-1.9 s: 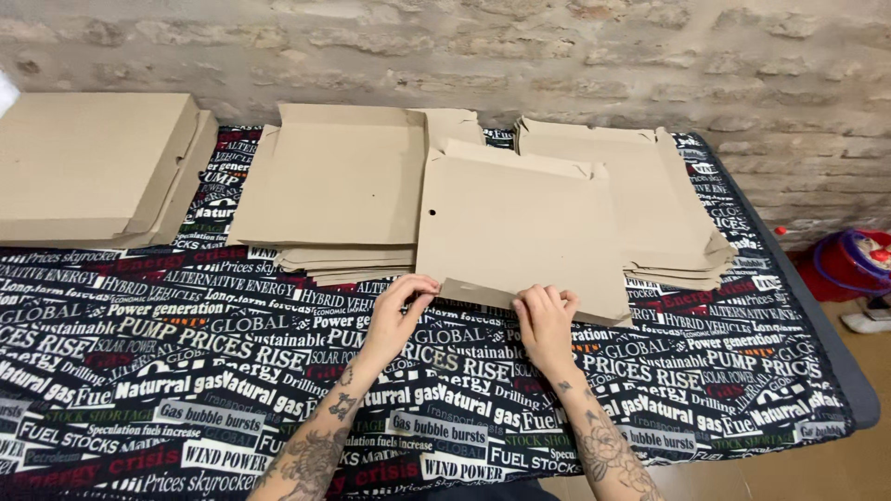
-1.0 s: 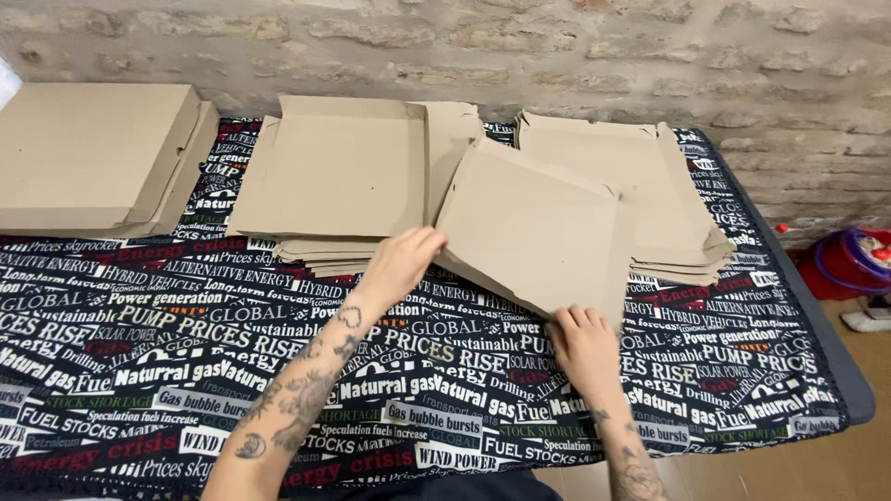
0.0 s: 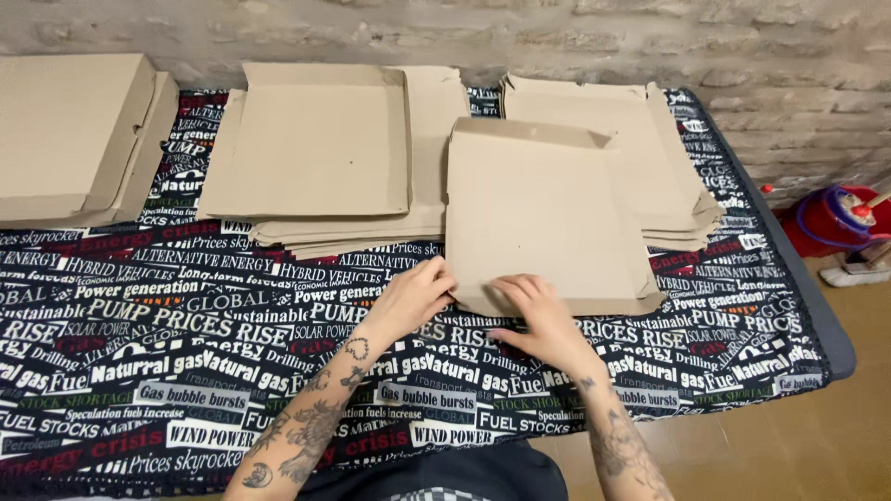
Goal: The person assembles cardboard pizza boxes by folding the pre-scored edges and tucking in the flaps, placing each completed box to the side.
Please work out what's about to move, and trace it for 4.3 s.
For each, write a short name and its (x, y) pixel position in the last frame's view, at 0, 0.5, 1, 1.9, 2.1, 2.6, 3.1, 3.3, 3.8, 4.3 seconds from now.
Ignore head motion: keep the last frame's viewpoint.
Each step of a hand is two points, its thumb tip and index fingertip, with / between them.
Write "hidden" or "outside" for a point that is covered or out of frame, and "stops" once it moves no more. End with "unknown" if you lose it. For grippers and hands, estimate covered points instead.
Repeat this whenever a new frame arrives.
cardboard pizza box lid with round hole: (543, 218) (536, 220) (554, 231) (552, 220) (534, 224) (538, 230) (553, 234) (551, 238) (532, 218) (543, 227)
left hand: (452, 300)/(448, 294) (438, 288)/(439, 285) (454, 289)/(456, 291) (463, 301)/(469, 296) (443, 292)/(443, 288) (437, 281)/(439, 282) (439, 249)/(449, 245) (489, 328)/(500, 323) (452, 294)/(457, 292) (450, 298)/(448, 295)
right hand: (493, 330)/(490, 288) (556, 308)/(553, 302) (550, 319)/(546, 317) (479, 294)/(476, 268) (535, 315)/(535, 302) (548, 314)/(543, 314) (542, 340)/(546, 344) (508, 306)/(509, 319) (529, 312)/(523, 295) (535, 314)/(526, 311)

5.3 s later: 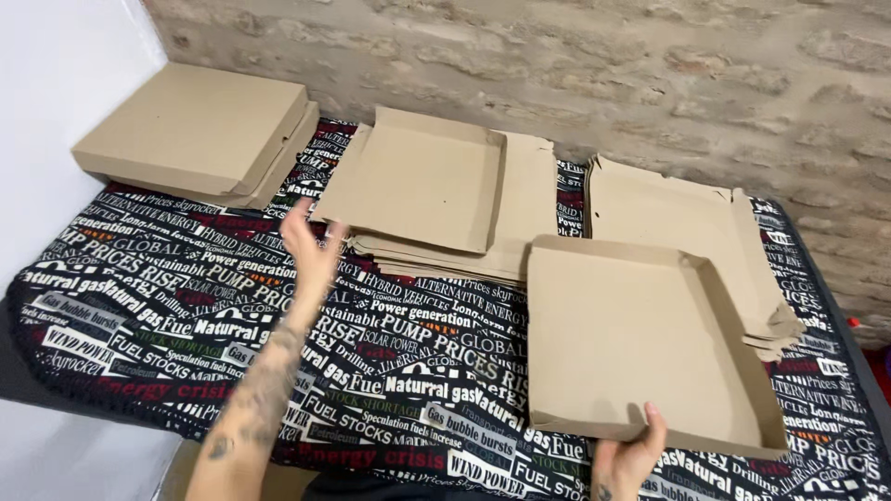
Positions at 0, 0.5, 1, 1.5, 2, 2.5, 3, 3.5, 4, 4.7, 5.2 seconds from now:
cardboard pizza box lid with round hole: (643, 345) (685, 338) (729, 232) (563, 170) (500, 220) (489, 253) (487, 258) (483, 253) (485, 249) (484, 253) (471, 265)
cardboard pizza box base tray: (415, 181) (420, 181) (443, 214) (497, 253) (481, 269) hidden hidden hidden hidden hidden hidden
left hand: (350, 228)/(320, 207) (349, 226)/(348, 212) (355, 267)/(361, 255) (406, 295)/(414, 280) (394, 287)/(399, 274) (400, 285)/(375, 265) (390, 280)/(380, 247) (375, 261)/(378, 235) (376, 261)/(377, 244) (395, 266)/(383, 252) (398, 292)/(373, 255)
right hand: (648, 405)/(646, 409) (680, 399)/(711, 405) (684, 287)/(744, 289) (559, 184)/(574, 167) (490, 232)/(483, 206) (458, 314)/(454, 268) (465, 350)/(453, 296) (534, 372)/(590, 319) (538, 357)/(553, 314) (526, 352)/(555, 331) (558, 341)/(570, 312)

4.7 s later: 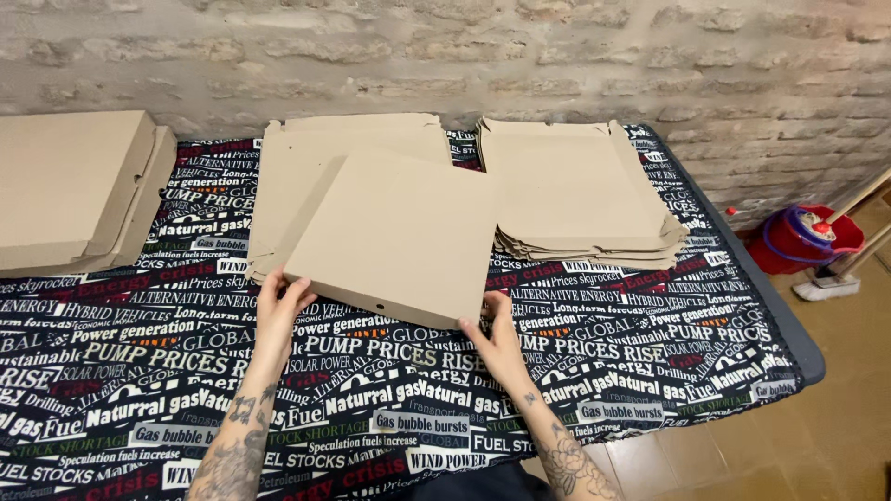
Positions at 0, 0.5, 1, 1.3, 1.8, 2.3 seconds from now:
cardboard pizza box lid with round hole: (395, 239) (383, 255) (384, 284) (399, 294) (457, 326) (216, 264)
left hand: (307, 278)/(292, 267) (313, 305)/(279, 273) (288, 313)/(263, 289) (330, 334)/(267, 292) (259, 290)/(300, 257) (110, 329)/(67, 314)
right hand: (460, 324)/(483, 295) (486, 304)/(492, 273) (499, 307)/(499, 271) (501, 296)/(506, 285) (551, 271)/(550, 267) (512, 265)/(514, 239)

